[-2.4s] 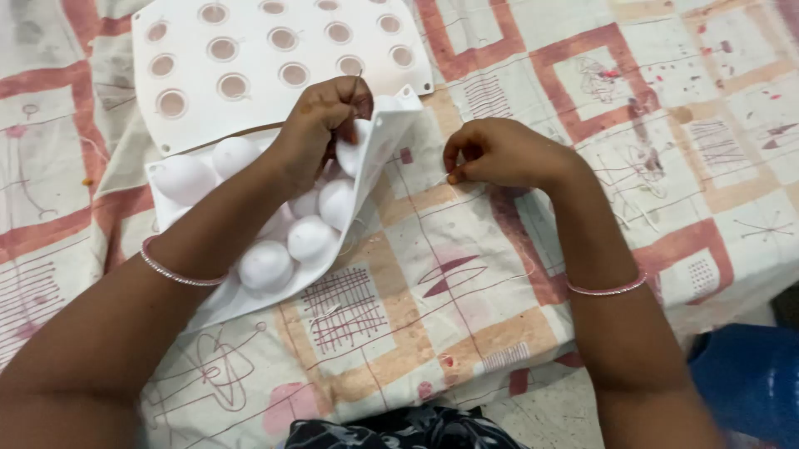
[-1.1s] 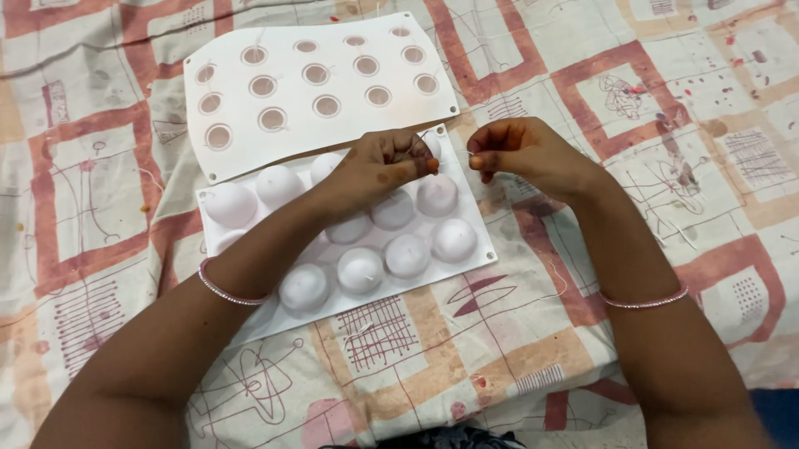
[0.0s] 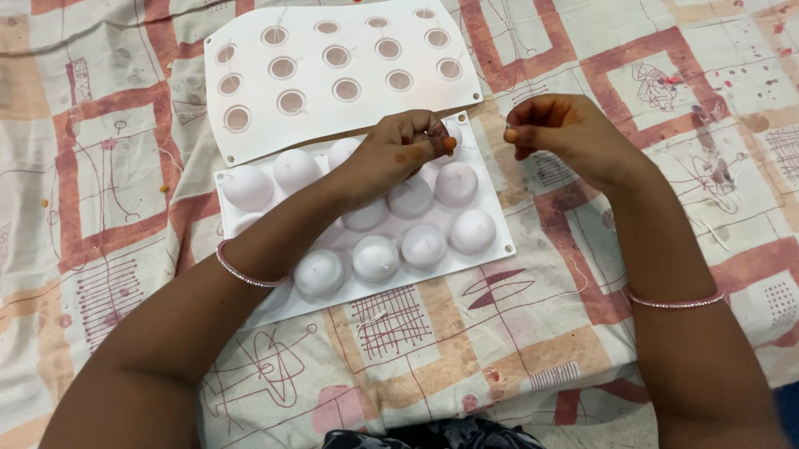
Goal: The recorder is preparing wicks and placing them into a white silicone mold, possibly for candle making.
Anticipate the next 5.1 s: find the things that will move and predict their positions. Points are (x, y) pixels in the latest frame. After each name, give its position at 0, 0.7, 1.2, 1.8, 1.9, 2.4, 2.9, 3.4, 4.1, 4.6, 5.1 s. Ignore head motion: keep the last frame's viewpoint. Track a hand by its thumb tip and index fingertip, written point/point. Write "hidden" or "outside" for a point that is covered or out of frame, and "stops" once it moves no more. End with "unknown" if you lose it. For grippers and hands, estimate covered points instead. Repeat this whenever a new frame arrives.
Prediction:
short white wick string: (504, 127) (454, 146) (456, 153) (457, 148) (456, 148) (456, 140) (476, 127) (472, 122) (454, 151) (456, 156) (458, 158)
left hand: (443, 145)/(442, 150) (449, 157)/(447, 160) (446, 140)/(456, 158) (451, 142)/(445, 148) (451, 140)/(448, 147) (435, 121)/(445, 137) (437, 127)/(450, 125) (434, 121)/(437, 113) (453, 162)/(456, 156) (445, 165)/(453, 158) (443, 166)/(453, 159)
right hand: (509, 134)/(508, 128) (464, 156)/(455, 115) (465, 154)/(459, 145) (463, 155)/(465, 150) (461, 155)/(463, 148) (465, 150)/(467, 139) (485, 131)/(487, 124) (482, 133)/(485, 124) (459, 159)/(462, 145) (460, 162)/(462, 151) (456, 166)/(459, 151)

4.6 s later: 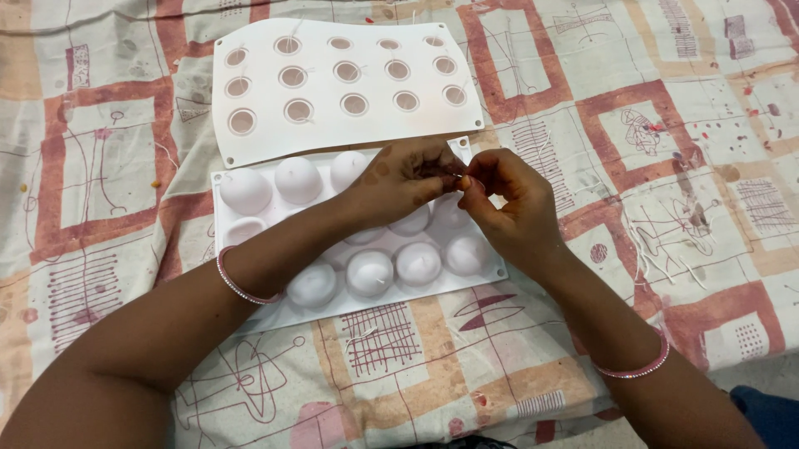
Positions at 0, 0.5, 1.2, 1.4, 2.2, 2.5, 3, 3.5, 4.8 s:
short white wick string: (461, 177) (463, 179) (464, 168) (464, 159) (503, 158) (469, 181) (460, 179) (459, 166) (461, 172)
left hand: (449, 185)/(457, 178) (447, 185)/(458, 179) (449, 173)/(459, 164) (457, 166)/(468, 145) (457, 192)/(464, 167) (455, 189)/(463, 178) (447, 188)/(448, 177) (450, 179)/(447, 167) (453, 171)/(449, 172)
right hand: (465, 183)/(468, 173) (461, 186)/(465, 173) (471, 174)/(468, 164) (476, 164)/(468, 160) (505, 166)/(494, 152) (488, 172)/(492, 169) (516, 147)/(519, 135) (472, 173)/(467, 164) (471, 178)/(466, 170)

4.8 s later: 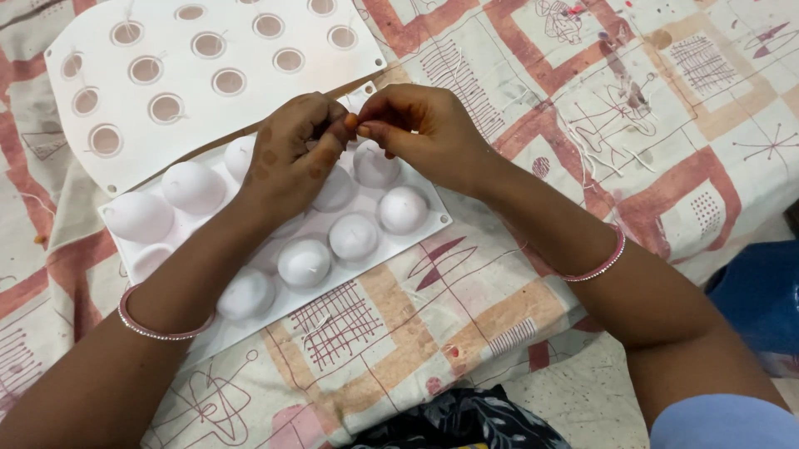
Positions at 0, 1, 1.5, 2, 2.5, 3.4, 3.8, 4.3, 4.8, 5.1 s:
short white wick string: (356, 125) (358, 110) (348, 141) (351, 141) (352, 141) (395, 69) hidden hidden hidden (347, 102)
left hand: (346, 126)/(345, 128) (342, 135)/(347, 113) (340, 146)/(349, 125) (338, 141)/(348, 122) (340, 142)/(346, 124) (300, 94)/(315, 90) (314, 97)/(325, 98) (301, 93)/(317, 89) (342, 112)/(340, 96) (340, 108)/(338, 100)
right hand: (369, 129)/(362, 121) (369, 119)/(368, 105) (351, 147)/(351, 132) (349, 147)/(347, 131) (349, 149)/(348, 133) (410, 68)/(409, 67) (431, 51)/(433, 55) (431, 89)/(428, 77) (372, 109)/(376, 106) (353, 104)/(359, 104)

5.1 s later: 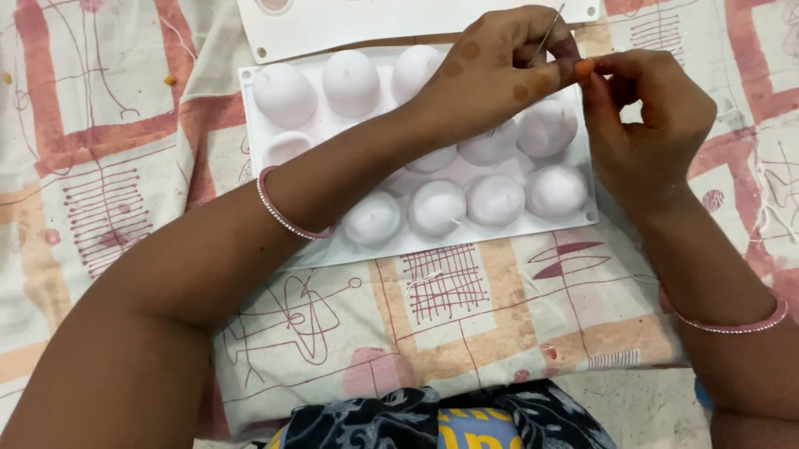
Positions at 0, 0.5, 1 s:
left hand: (573, 71)/(570, 61) (571, 53)/(563, 57) (592, 52)/(560, 61)

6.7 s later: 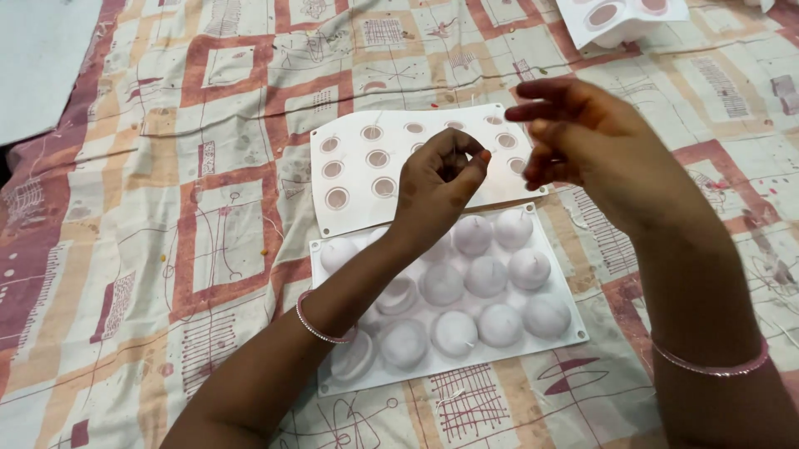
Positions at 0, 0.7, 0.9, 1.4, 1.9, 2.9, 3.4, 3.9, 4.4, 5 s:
long metal needle: hidden (482, 171) (500, 166) hidden hidden hidden hidden hidden hidden hidden
short white wick string: (524, 122) (502, 133) (511, 124) (512, 138) (511, 142) (514, 142) (510, 140) (496, 143) (496, 154) (488, 160)
left hand: (487, 161)/(483, 165) (478, 139)/(497, 145) (493, 146)/(514, 141) (502, 158)/(509, 163) (500, 170)/(496, 169) (507, 170)/(516, 146) (503, 170)/(506, 159) (500, 161)/(517, 145) (502, 160)/(521, 147) (496, 166)/(511, 158)
right hand: (548, 118)/(531, 92) (513, 140)/(507, 132) (522, 127)/(519, 117) (510, 142)/(518, 133) (514, 145)/(520, 138) (512, 145)/(520, 136) (509, 144)/(517, 133) (503, 150)/(508, 110) (504, 139)/(505, 126) (495, 159)/(501, 129)

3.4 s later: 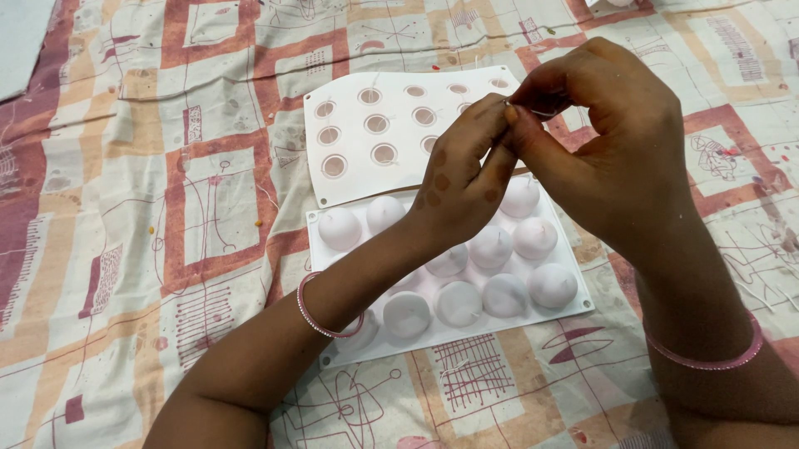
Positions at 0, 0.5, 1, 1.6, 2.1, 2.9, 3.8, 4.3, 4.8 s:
long metal needle: hidden hidden hidden hidden hidden (463, 106) (459, 112) (486, 125) hidden
short white wick string: (523, 109) (508, 113) (507, 126) (498, 132) (497, 123) (522, 101) (505, 101) (505, 99) (517, 113)
left hand: (512, 144)/(516, 130) (510, 134)/(529, 115) (512, 133)/(534, 117) (504, 139)/(522, 130) (504, 137)/(522, 121) (505, 107)/(509, 102) (487, 101)/(495, 101) (491, 110)/(514, 107) (510, 129)/(529, 115)
right hand: (524, 113)/(534, 100) (517, 121)/(526, 72) (519, 108)/(521, 92) (508, 132)/(517, 95) (511, 129)/(515, 107) (529, 110)/(510, 101) (521, 104)/(516, 91) (522, 96)/(517, 86) (513, 113)/(526, 102)

